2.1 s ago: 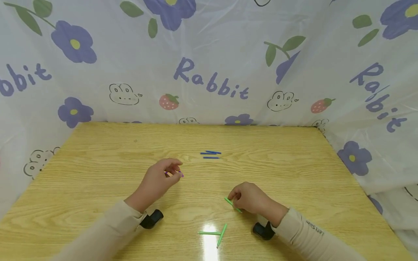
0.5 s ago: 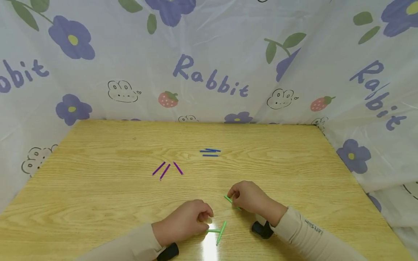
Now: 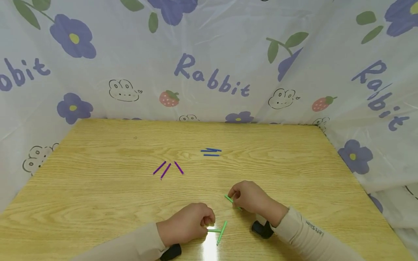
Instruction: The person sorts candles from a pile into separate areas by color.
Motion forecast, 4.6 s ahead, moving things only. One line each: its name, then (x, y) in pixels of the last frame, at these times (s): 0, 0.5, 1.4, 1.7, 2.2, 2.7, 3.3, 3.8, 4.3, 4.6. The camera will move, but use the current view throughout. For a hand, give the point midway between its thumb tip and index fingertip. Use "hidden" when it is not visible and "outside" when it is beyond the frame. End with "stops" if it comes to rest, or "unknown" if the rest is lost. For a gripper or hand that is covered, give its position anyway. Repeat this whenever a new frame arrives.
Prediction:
green candle: (232, 202) (231, 201) (236, 194) (240, 189) (253, 178) (262, 171) (265, 167) stops
right hand: (227, 198) (227, 198) (232, 192) (237, 185) (246, 173) (255, 167) (258, 163) stops

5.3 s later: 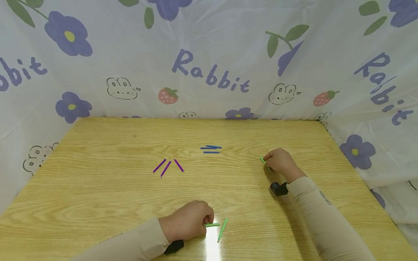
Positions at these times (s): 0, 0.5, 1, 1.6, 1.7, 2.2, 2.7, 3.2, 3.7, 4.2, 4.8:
green candle: (211, 225) (211, 215) (213, 203) (221, 191) (222, 189) (227, 179) (235, 167) (243, 162) (250, 161) (257, 161) (260, 162)
left hand: (202, 226) (201, 216) (203, 204) (211, 193) (212, 191) (219, 180) (227, 169) (236, 164) (243, 162) (250, 163) (253, 164)

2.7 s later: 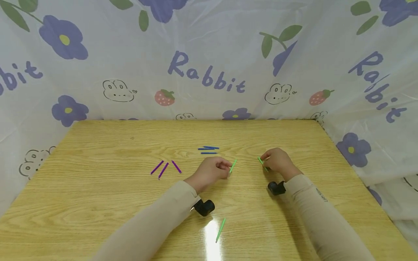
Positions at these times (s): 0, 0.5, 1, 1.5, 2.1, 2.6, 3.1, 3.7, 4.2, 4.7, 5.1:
green candle: (233, 167) (240, 162) (247, 161) (254, 161) (257, 162) (256, 162) (256, 162) (257, 163) stops
left hand: (225, 169) (233, 165) (241, 162) (247, 163) stops

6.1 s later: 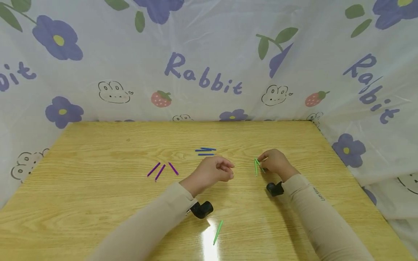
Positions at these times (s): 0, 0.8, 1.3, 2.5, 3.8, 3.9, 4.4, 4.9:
green candle: (218, 232) (218, 232) (218, 232) (218, 232) (218, 228) (218, 228) (218, 222) (216, 206)
left hand: (228, 171) (222, 200) (218, 210) (215, 226) (212, 226) (213, 226) (214, 220) (212, 202)

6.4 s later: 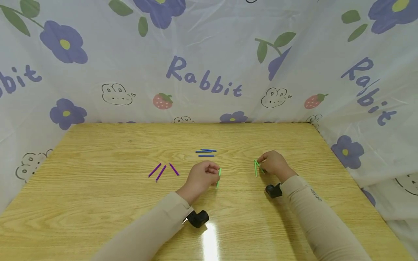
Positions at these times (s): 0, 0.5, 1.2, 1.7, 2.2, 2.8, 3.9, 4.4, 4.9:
green candle: (219, 178) (223, 173) (229, 169) (234, 168) (242, 169) (246, 167) (252, 167) stops
left hand: (213, 173) (218, 168) (223, 164) (228, 163) (236, 163) (240, 161) (246, 161) stops

